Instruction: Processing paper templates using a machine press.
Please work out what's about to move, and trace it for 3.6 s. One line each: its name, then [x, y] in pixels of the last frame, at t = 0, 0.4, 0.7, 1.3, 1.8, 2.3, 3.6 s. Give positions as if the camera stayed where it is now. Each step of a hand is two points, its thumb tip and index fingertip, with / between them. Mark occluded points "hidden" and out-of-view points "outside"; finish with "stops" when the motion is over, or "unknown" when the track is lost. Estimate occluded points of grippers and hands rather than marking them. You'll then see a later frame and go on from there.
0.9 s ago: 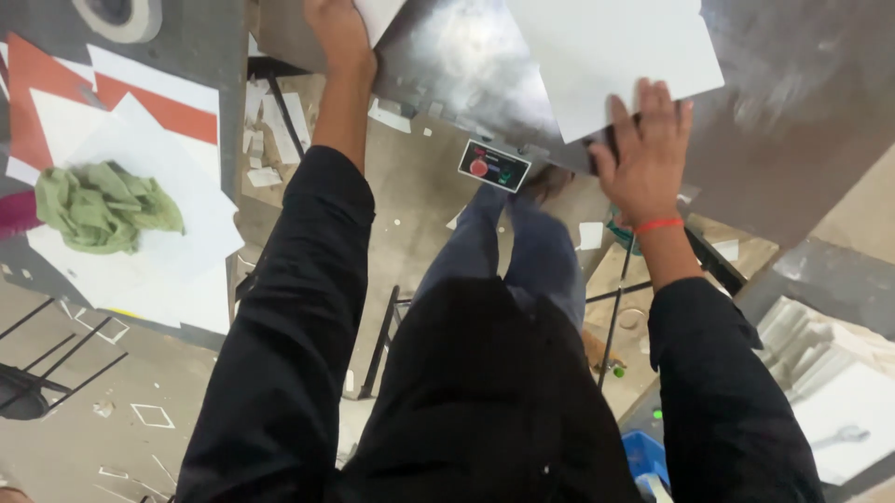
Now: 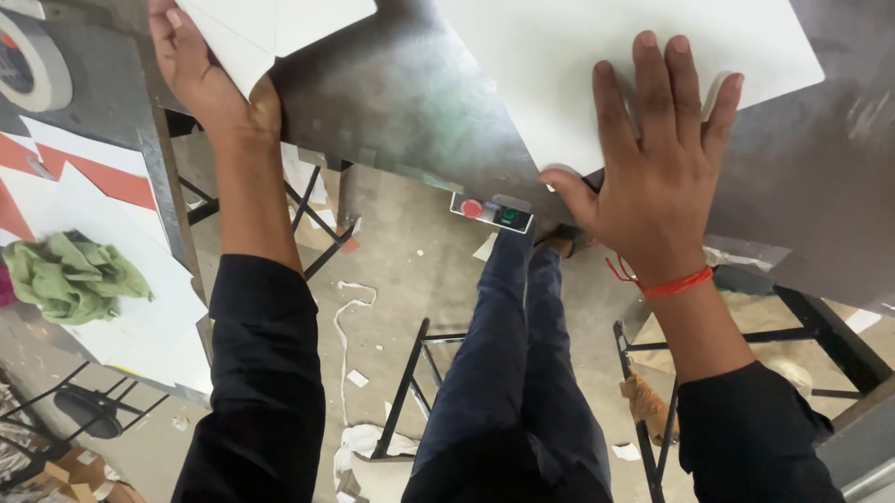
white paper template with dark mark: [266, 21] [275, 19] [265, 43] outside outside outside hidden
plain white paper template: [615, 42] [606, 45] [630, 83] [816, 273] [816, 273] [816, 273] outside
left hand: [173, 16]/outside [184, 9]/outside [228, 127]/[225, 77] outside outside [547, 460]/[546, 451] [650, 368]/[647, 347]
right hand: [541, 172]/[601, 65] [532, 164]/[595, 62] [576, 211]/[627, 131] outside outside outside outside

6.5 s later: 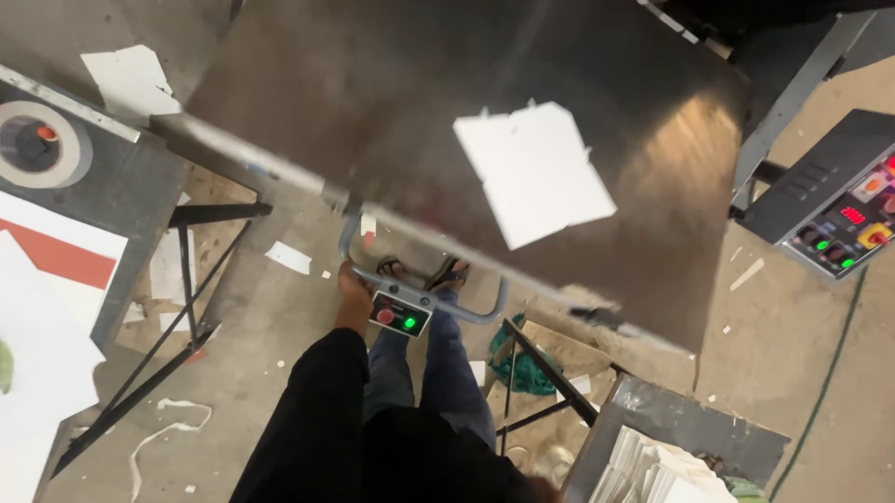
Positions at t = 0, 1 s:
left hand: [344, 255]/[357, 259] [416, 185]/[411, 158]
right hand: [536, 470]/[534, 469] [577, 260]/[592, 251]

